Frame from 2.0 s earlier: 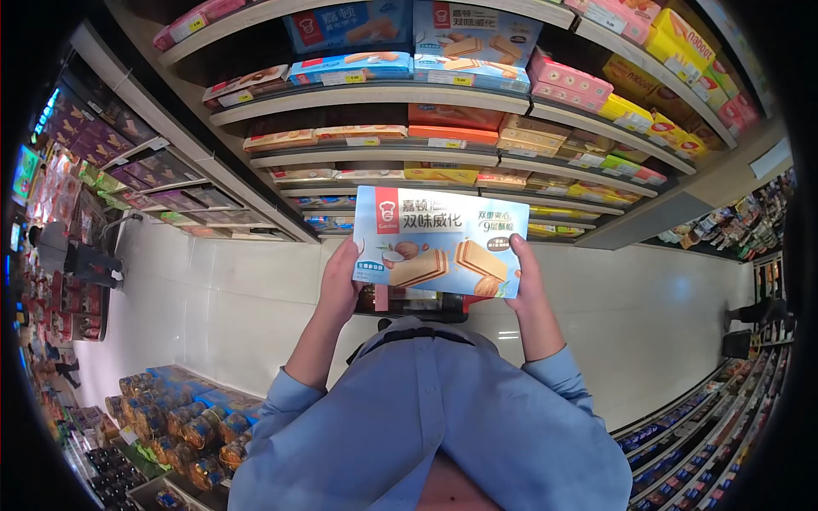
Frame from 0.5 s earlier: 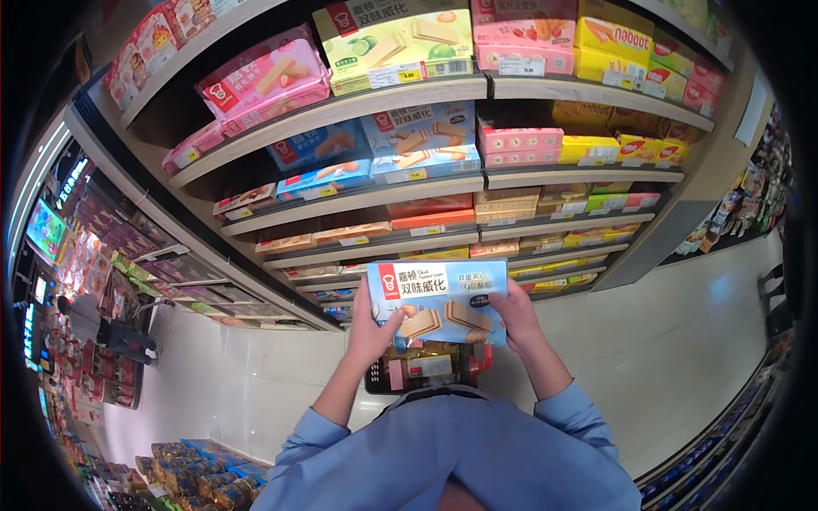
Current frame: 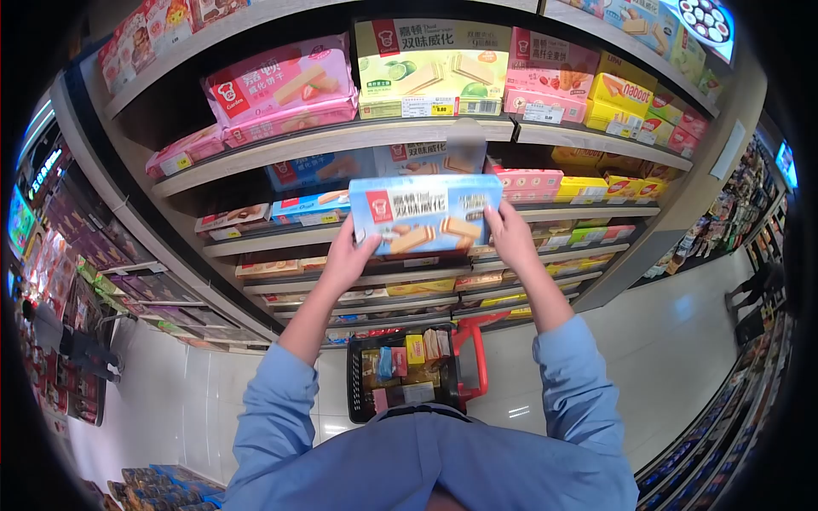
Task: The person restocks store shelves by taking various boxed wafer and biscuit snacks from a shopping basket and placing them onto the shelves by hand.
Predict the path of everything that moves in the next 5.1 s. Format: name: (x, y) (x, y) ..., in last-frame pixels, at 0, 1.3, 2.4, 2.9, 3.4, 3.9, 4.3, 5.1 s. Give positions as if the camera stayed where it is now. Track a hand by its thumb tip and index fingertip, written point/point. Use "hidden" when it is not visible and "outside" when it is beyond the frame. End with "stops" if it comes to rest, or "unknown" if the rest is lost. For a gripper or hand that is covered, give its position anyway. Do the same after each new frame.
light blue wafer box: (426, 215) (433, 181) stops
pink biscuit box: (381, 400) (381, 400) (381, 400) (381, 400) (381, 400) (381, 400) (384, 398) (411, 401)
left hand: (378, 239)/(370, 211) (386, 184)/(375, 185) (383, 258)/(376, 240) (345, 444)/(338, 440) (390, 395)/(388, 389) (369, 401)/(363, 396) (391, 397)/(373, 396) (379, 406)/(382, 397)
right hand: (486, 209)/(486, 201) (485, 175)/(490, 165) (467, 281)/(463, 273) (436, 408)/(438, 408) (401, 392)/(403, 395) (396, 395)/(399, 400) (392, 408)/(396, 409) (437, 387)/(436, 384)

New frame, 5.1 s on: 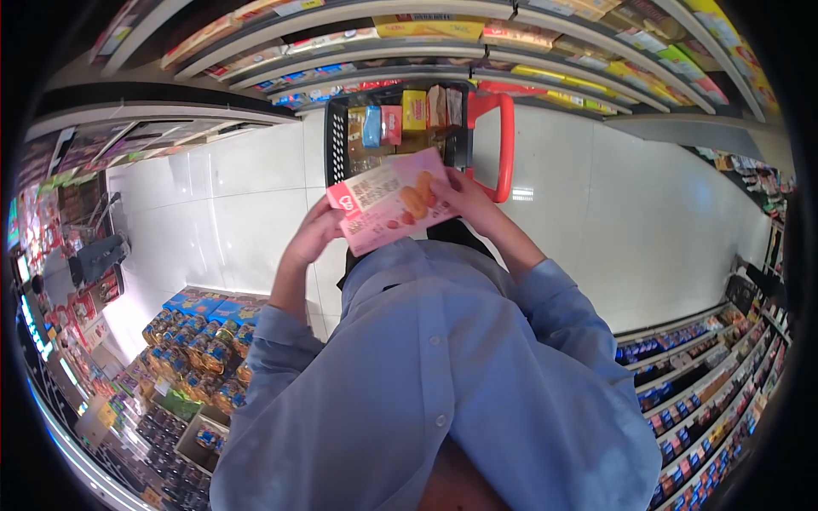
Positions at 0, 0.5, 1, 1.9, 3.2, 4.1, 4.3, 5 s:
pink biscuit box: (391, 199) (461, 222) (418, 258) (500, 303) (675, 204) (705, 72) (709, 73) (731, 113)
left hand: (340, 209)/(349, 191) (410, 234)/(412, 201) (386, 278)/(371, 240) (459, 308)/(455, 267) (662, 213)/(665, 164) (692, 80)/(673, 21) (706, 93)/(691, 41) (731, 117)/(731, 82)
right hand: (432, 185)/(433, 174) (517, 220)/(508, 207) (460, 268)/(468, 241) (547, 323)/(539, 303) (694, 238)/(697, 216) (749, 110)/(736, 87) (750, 116)/(742, 87) (765, 143)/(744, 112)

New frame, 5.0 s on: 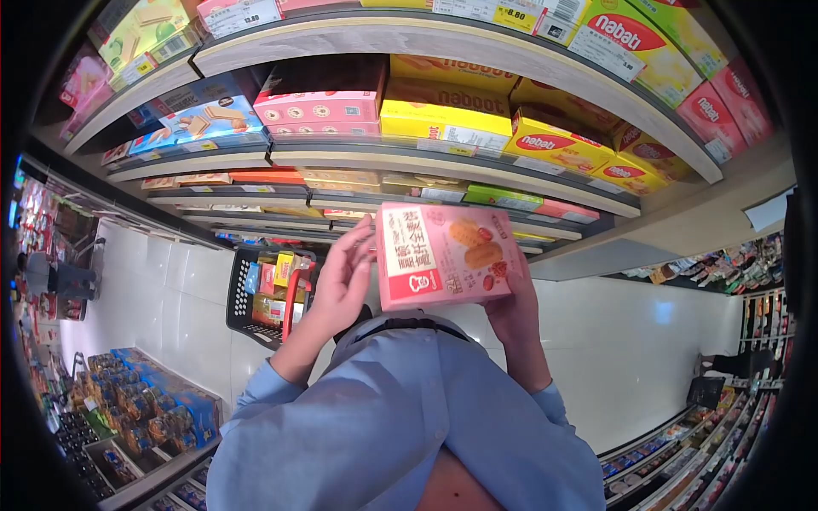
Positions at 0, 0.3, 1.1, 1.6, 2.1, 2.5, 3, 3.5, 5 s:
pink biscuit box: (445, 254) (402, 181) (307, 90) (315, 86) stops
orange wafer pack: (298, 270) (298, 270) (298, 270) (298, 270) (298, 270) (298, 270) (298, 270) (298, 270) (362, 287)
black shopping basket with red handle: (271, 294) (271, 294) (271, 294) (271, 294) (271, 294) (271, 294) (279, 299) (315, 308) (333, 321)
left hand: (373, 269)/(370, 229) (341, 239)/(308, 178) (250, 108)/(243, 91) (250, 105)/(248, 96) (253, 108)/(254, 98) (290, 237)/(271, 215) (309, 328)/(302, 321) (361, 365)/(355, 341) (345, 318)/(354, 299)
right hand: (515, 268)/(503, 237) (474, 207)/(487, 163) (342, 79)/(367, 96) (365, 92)/(388, 101) (362, 103)/(377, 97) (386, 265)/(393, 252) (380, 370)/(381, 362) (352, 345)/(368, 325) (355, 300)/(361, 301)

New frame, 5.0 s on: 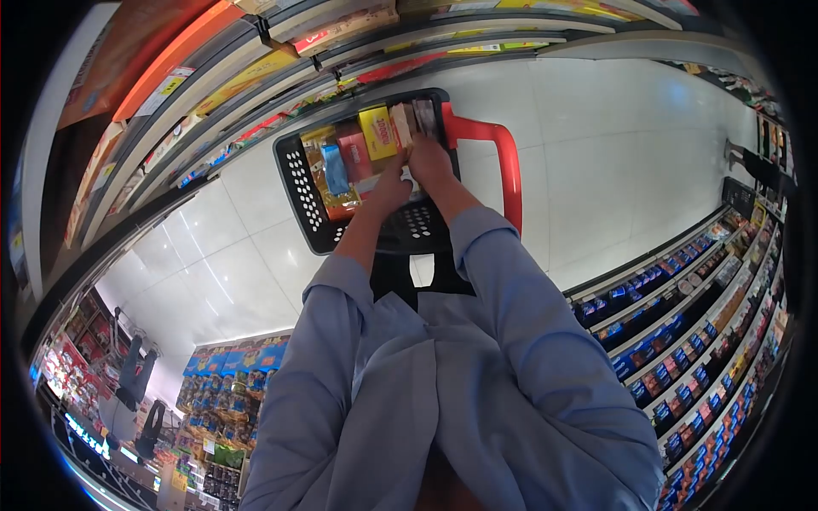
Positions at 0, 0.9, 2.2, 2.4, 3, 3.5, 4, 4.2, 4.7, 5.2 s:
left hand: (407, 182)/(405, 148) (426, 372)/(436, 291) (649, 427)/(656, 336) (630, 410)/(633, 330) (589, 394)/(586, 319) (553, 433)/(543, 348) (448, 447)/(432, 475) (375, 462)/(355, 499) (299, 434)/(246, 449) (319, 452)/(295, 425)
right hand: (409, 149)/(417, 146) (715, 324)/(700, 303) (715, 295)/(720, 247) (706, 289)/(708, 239) (699, 295)/(694, 243) (709, 295)/(703, 237) (736, 337)/(716, 273) (670, 420)/(690, 322) (573, 487)/(598, 416) (576, 387)/(529, 386)

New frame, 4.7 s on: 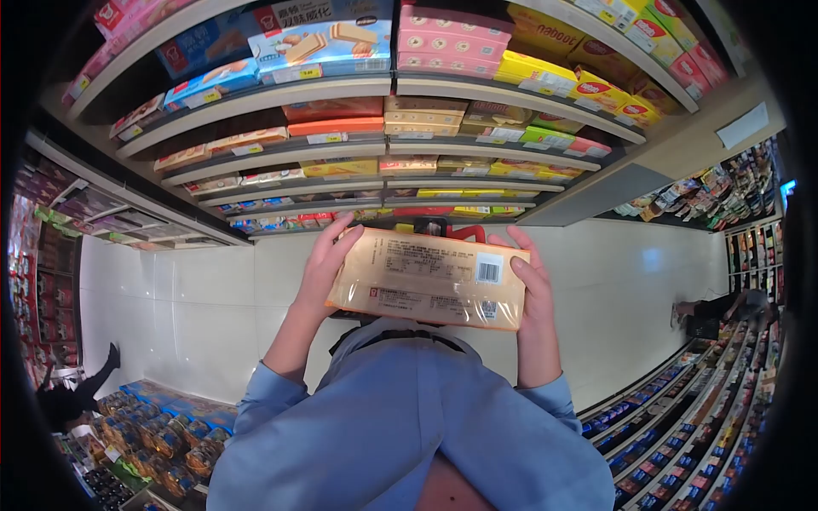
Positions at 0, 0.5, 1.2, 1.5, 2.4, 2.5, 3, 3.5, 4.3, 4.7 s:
orange wafer pack: (429, 278) (424, 279) (459, 269) (455, 264) (328, 219) (329, 221) (302, 218) (258, 197) (245, 142) (246, 142)
left hand: (366, 270)/(361, 230) (363, 301)/(360, 274) (407, 289)/(408, 279) (403, 284)/(405, 275) (274, 222)/(278, 214) (274, 221)/(277, 212) (254, 231)/(254, 217) (222, 214)/(220, 201) (209, 138)/(210, 134) (206, 135)/(208, 131)
right hand: (515, 258)/(509, 230) (510, 268)/(486, 264) (546, 286)/(529, 273) (540, 280)/(522, 269) (372, 223)/(374, 217) (370, 229)/(373, 222) (331, 230)/(335, 211) (283, 202)/(292, 182) (255, 123)/(265, 124) (261, 122)/(270, 123)

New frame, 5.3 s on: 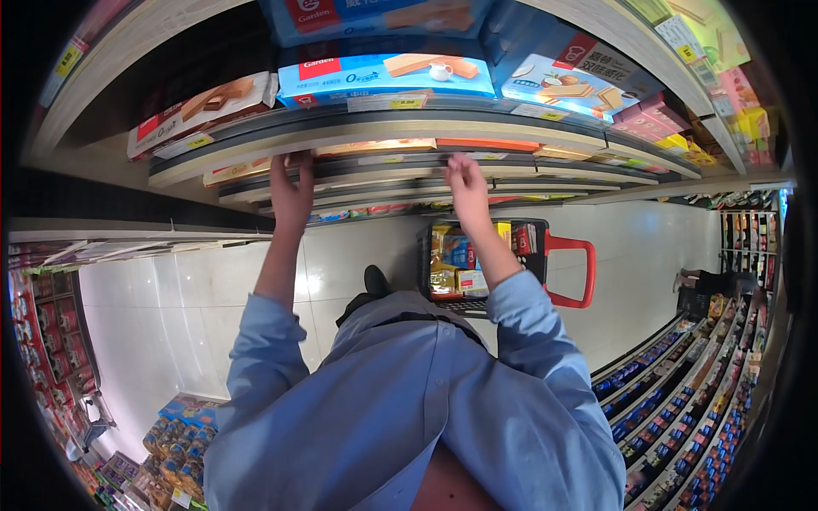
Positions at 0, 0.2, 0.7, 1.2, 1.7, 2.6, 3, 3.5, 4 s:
blue wafer pack: (460, 250) (460, 250) (460, 250) (460, 250) (463, 252) (466, 249) (467, 246) (466, 250) (496, 273)
left hand: (305, 166)/(291, 145) (340, 248)/(331, 224) (340, 315)/(333, 307) (488, 282)/(477, 275) (485, 259)/(471, 256) (489, 257)/(478, 255) (492, 260)/(479, 252) (490, 262)/(481, 259) (519, 277)/(512, 284)
right hand: (451, 167)/(452, 158) (462, 255)/(461, 249) (517, 320)/(518, 317) (507, 289)/(503, 287) (513, 308)/(509, 307) (501, 308)/(499, 308) (498, 289)/(496, 286) (503, 309)/(500, 308) (513, 292)/(522, 274)

